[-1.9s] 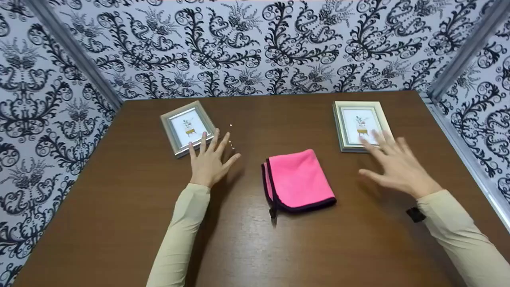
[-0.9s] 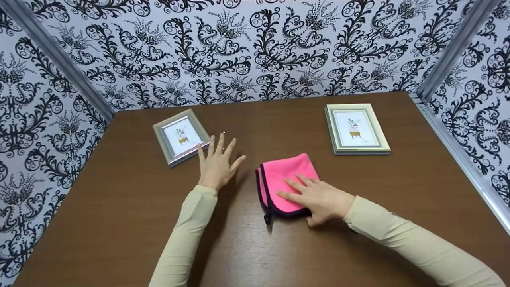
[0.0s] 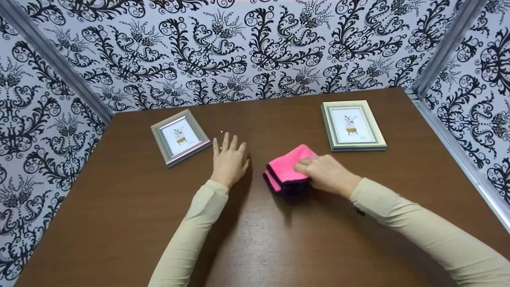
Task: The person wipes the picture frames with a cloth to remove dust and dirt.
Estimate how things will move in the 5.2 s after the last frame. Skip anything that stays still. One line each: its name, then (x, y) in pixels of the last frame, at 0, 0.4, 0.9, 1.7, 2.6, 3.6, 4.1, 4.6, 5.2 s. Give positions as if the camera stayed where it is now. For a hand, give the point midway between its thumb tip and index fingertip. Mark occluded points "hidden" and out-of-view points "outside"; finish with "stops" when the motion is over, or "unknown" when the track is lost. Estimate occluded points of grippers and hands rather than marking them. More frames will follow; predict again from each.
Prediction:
pink cloth with black trim: (290, 169) (340, 144) (383, 133) (401, 126) (376, 126) (322, 122) (315, 128) (292, 130) (289, 129)
cream picture frame with plant print: (352, 125) (352, 125) (352, 125) (348, 131) (318, 150) (300, 167) stops
left hand: (249, 154) (270, 152) (328, 151) (341, 153) (304, 171) (286, 196) (281, 193) stops
right hand: (306, 175) (354, 148) (398, 134) (425, 128) (398, 128) (338, 123) (313, 141) (289, 142) (289, 140)

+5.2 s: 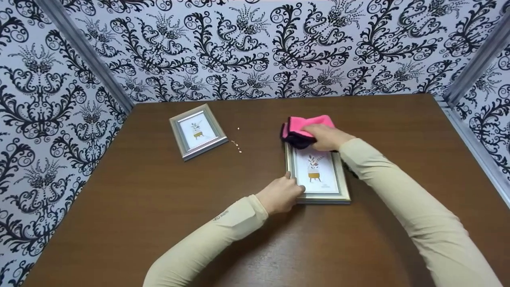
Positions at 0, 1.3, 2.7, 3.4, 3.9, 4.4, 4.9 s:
pink cloth with black trim: (308, 131) (302, 130) (296, 137) (328, 134) (291, 140) (314, 139) (339, 131)
right hand: (307, 142) (302, 141) (303, 148) (328, 153) (291, 154) (320, 153) (336, 144)

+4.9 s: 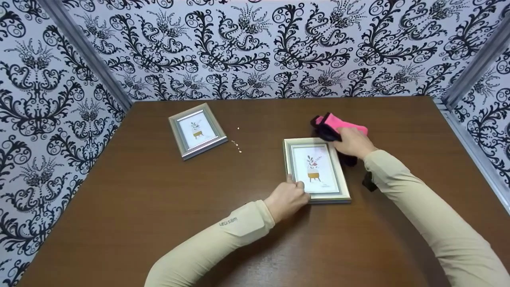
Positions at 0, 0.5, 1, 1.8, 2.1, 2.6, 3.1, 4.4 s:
pink cloth with black trim: (339, 132) (343, 156) (351, 180) (341, 140) (340, 137) (350, 170) (355, 178) (330, 140)
right hand: (336, 145) (342, 163) (351, 187) (342, 143) (341, 141) (352, 174) (356, 182) (337, 150)

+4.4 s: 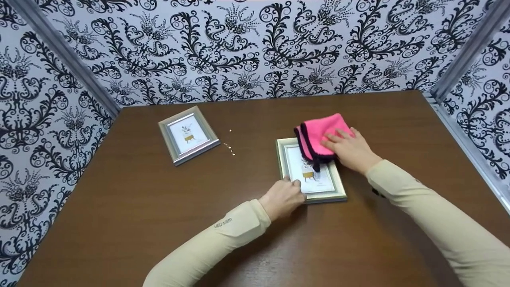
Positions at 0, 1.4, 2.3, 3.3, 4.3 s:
pink cloth with black trim: (324, 139) (332, 166) (324, 138) (294, 149) (305, 153)
right hand: (331, 149) (339, 179) (325, 151) (297, 165) (304, 174)

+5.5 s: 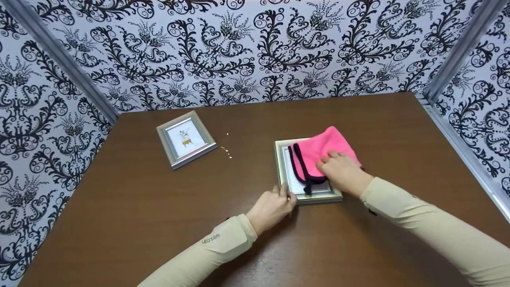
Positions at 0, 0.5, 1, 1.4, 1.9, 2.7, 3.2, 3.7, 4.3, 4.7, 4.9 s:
pink cloth with black trim: (323, 156) (303, 157) (300, 168) (325, 166) (323, 167) (324, 167) (299, 174) (322, 173) (316, 176) (303, 183) (306, 182)
left hand: (291, 200) (289, 195) (288, 198) (286, 196) (283, 172) (283, 142) stops
right hand: (327, 172) (303, 178) (310, 183) (330, 183) (326, 184) (326, 185) (302, 191) (326, 190) (315, 195) (309, 199) (317, 198)

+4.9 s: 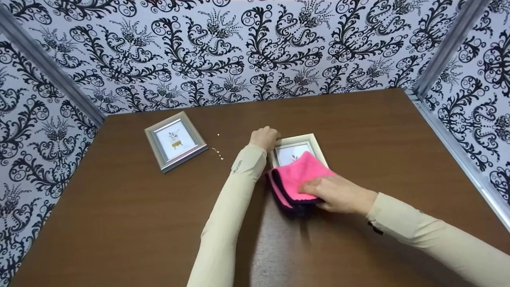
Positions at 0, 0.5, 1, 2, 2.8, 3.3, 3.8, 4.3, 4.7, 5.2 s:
pink cloth with black trim: (299, 183) (319, 182) (293, 199) (338, 202) (286, 214) (334, 197) (304, 196) (296, 184) (289, 163) (293, 178)
right hand: (310, 198) (318, 200) (301, 220) (342, 214) (293, 226) (342, 212) (303, 209) (289, 191) (283, 171) (292, 194)

